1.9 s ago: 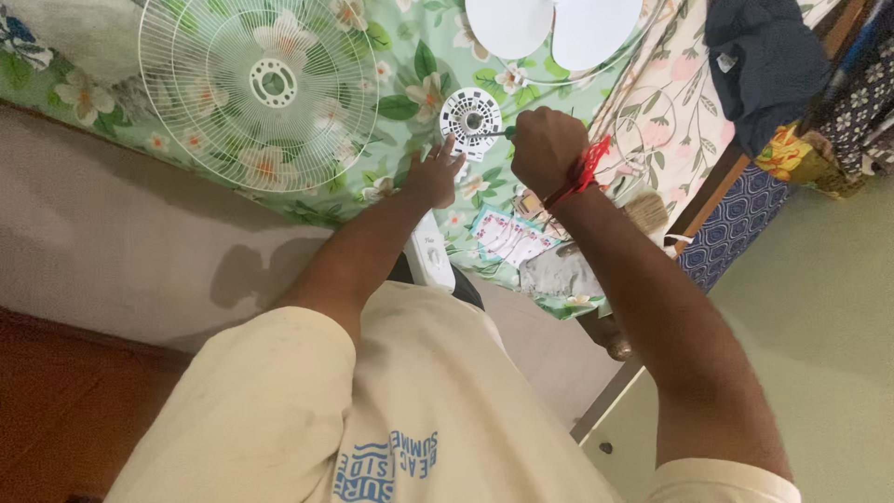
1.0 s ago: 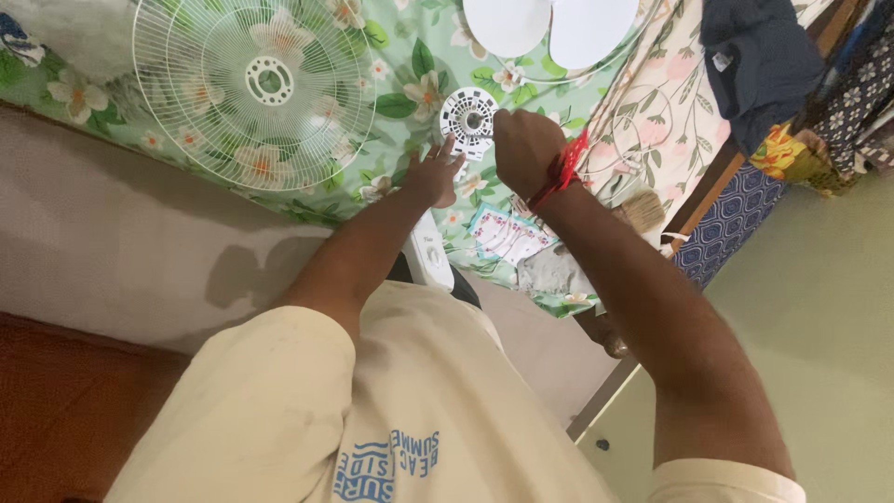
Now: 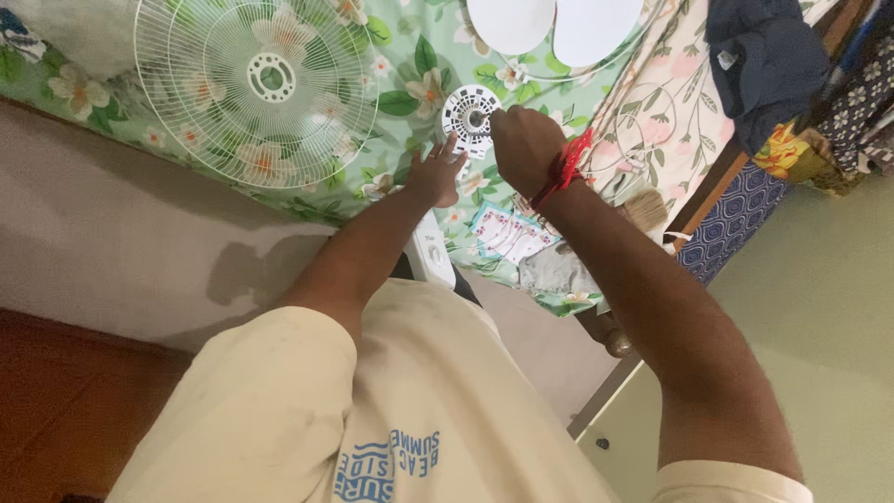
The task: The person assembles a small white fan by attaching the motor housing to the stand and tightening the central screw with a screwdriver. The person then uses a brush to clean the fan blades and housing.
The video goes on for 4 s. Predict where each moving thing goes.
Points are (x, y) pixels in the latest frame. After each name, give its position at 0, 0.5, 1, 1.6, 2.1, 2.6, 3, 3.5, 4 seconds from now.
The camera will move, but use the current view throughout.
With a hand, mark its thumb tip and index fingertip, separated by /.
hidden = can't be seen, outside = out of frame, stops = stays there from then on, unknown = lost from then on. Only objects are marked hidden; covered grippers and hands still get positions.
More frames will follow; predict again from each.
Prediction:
green-handled screwdriver: hidden (481, 133) (483, 131) (481, 133) (501, 145) (511, 223) (510, 225) (496, 233) (484, 209)
white fan motor housing with stand: (453, 186) (453, 186) (454, 186) (455, 184) (451, 185) (441, 165) (439, 164) (429, 160) (425, 159)
left hand: (447, 192)/(467, 152) (448, 192)/(466, 151) (448, 191)/(466, 151) (450, 190)/(467, 151) (451, 186)/(466, 149) (437, 189)/(450, 154) (415, 248)/(427, 215) (405, 261)/(408, 236) (397, 263)/(403, 237)
right hand: (507, 136)/(506, 136) (505, 138)/(505, 138) (506, 132)/(511, 130) (502, 129)/(515, 127) (515, 158)/(532, 159) (521, 254)/(521, 251) (512, 253)/(506, 248) (487, 257)/(480, 253) (476, 235)/(474, 230)

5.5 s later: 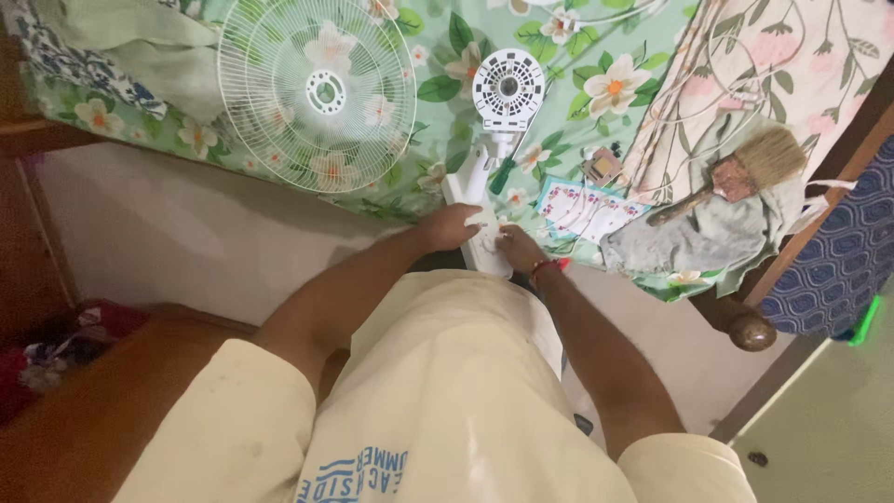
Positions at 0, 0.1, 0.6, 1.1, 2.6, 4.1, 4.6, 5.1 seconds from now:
white fan motor housing with stand: (485, 161) (483, 162) (479, 156) (498, 157) (470, 171) (481, 150) stops
wide wooden-handled paintbrush: (733, 177) (733, 177) (733, 177) (733, 177) (738, 182) (689, 128) (653, 126) (601, 65)
left hand: (476, 230)/(478, 210) (476, 232)/(477, 213) (457, 250)/(458, 231) (448, 243)/(451, 222) (482, 244)/(486, 224) outside outside outside
right hand: (496, 241)/(501, 229) (492, 245)/(501, 232) (472, 255)/(491, 227) (484, 273)/(511, 239) (642, 220)/(640, 210) (644, 189)/(648, 184) (618, 185)/(622, 180) (602, 158)/(613, 126)

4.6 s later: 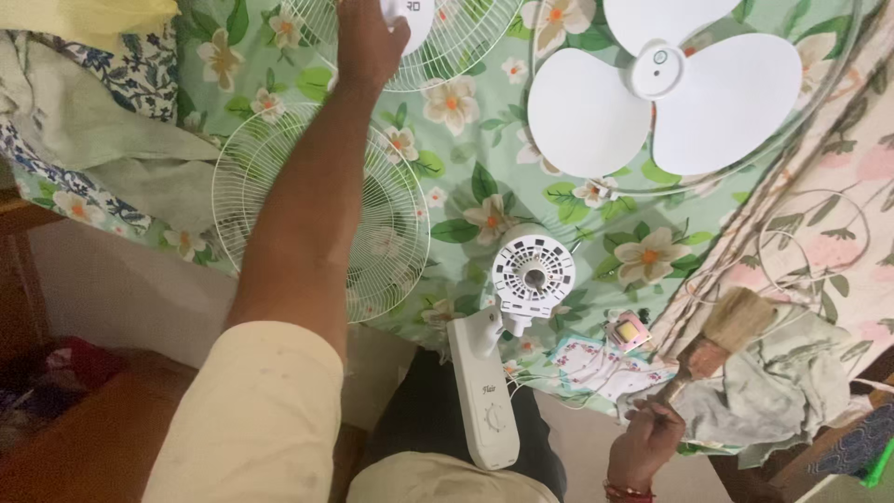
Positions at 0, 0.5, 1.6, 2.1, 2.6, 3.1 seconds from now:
wide wooden-handled paintbrush: (704, 358) (654, 413) outside outside outside outside
white plastic lock nut: hidden (425, 215) outside outside outside outside
left hand: (403, 21)/outside (388, 214)/(428, 192) outside outside outside outside
right hand: (650, 412)/(656, 407) (636, 489)/(656, 463) outside outside outside outside

